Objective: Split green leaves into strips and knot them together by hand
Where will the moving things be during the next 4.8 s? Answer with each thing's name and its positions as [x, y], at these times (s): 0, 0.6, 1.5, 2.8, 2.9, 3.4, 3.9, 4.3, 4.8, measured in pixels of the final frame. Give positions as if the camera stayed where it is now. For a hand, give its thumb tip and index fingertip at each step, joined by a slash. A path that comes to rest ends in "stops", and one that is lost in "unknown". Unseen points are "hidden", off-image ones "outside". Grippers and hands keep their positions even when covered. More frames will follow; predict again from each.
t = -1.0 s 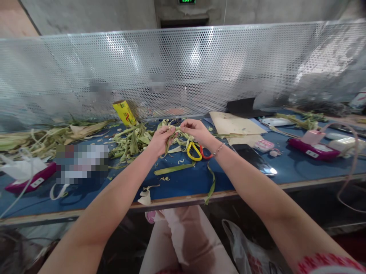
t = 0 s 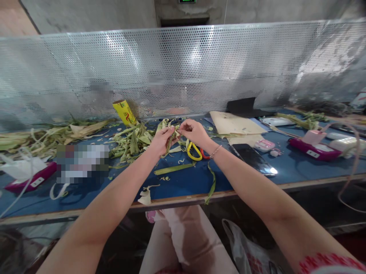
knotted green leaf strips: [174, 133] [177, 141] [175, 133] stops
left hand: [177, 126]/[175, 130] [185, 139]/[183, 141] [178, 128]/[175, 131] [177, 127]/[175, 129] stops

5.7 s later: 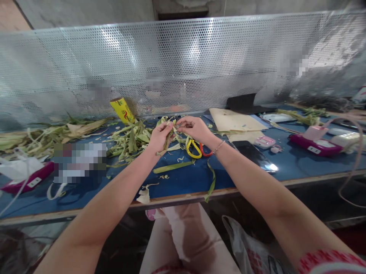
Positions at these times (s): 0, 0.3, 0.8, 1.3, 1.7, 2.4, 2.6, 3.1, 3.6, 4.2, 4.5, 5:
right hand: [177, 130]/[176, 126] [178, 129]/[177, 124] [178, 125]/[183, 128] [178, 123]/[181, 127] [178, 120]/[182, 126] [180, 124]/[182, 128] [178, 126]/[179, 130] [179, 128]/[179, 133] [177, 126]/[177, 127] [177, 127]/[177, 128] [178, 124]/[177, 124] [179, 123]/[180, 123]

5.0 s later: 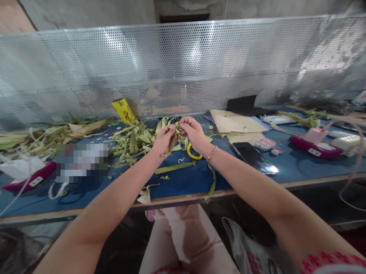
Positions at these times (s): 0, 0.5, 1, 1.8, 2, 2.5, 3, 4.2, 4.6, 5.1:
left hand: [178, 125]/[176, 128] [176, 125]/[174, 126] [174, 124]/[173, 128] [176, 127]/[177, 128] [177, 128]/[178, 129] [178, 129]/[179, 129] [179, 126]/[178, 129] [181, 129]/[178, 128] stops

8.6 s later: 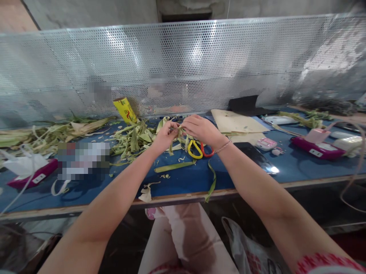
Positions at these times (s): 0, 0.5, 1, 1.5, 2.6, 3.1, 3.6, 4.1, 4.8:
right hand: [183, 130]/[181, 131] [183, 130]/[180, 132] [180, 127]/[177, 128] [182, 126]/[180, 131] [181, 126]/[181, 125] [180, 126]/[182, 124] [179, 128]/[181, 125] [176, 132]/[175, 120] [178, 131]/[176, 123]

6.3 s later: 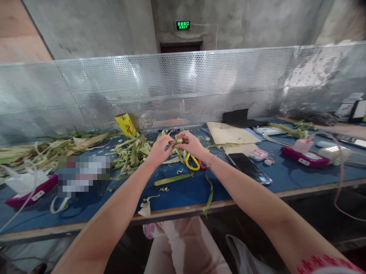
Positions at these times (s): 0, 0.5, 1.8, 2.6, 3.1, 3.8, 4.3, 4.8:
knotted green leaf strips: [176, 142] [175, 140] [175, 142] [176, 143] [177, 144] [172, 153] [176, 144] [174, 138]
left hand: [174, 144]/[175, 144] [173, 141]/[171, 140] [175, 143]/[171, 139] [176, 143]/[178, 141] [178, 143]/[177, 142] [176, 150]/[177, 149] [177, 145]/[175, 143] [171, 139]/[167, 137]
right hand: [175, 146]/[178, 138] [176, 146]/[177, 137] [180, 140]/[178, 141] [181, 141]/[178, 145] [180, 142]/[177, 146] [178, 150]/[176, 153] [181, 139]/[179, 142] [180, 139]/[179, 140]

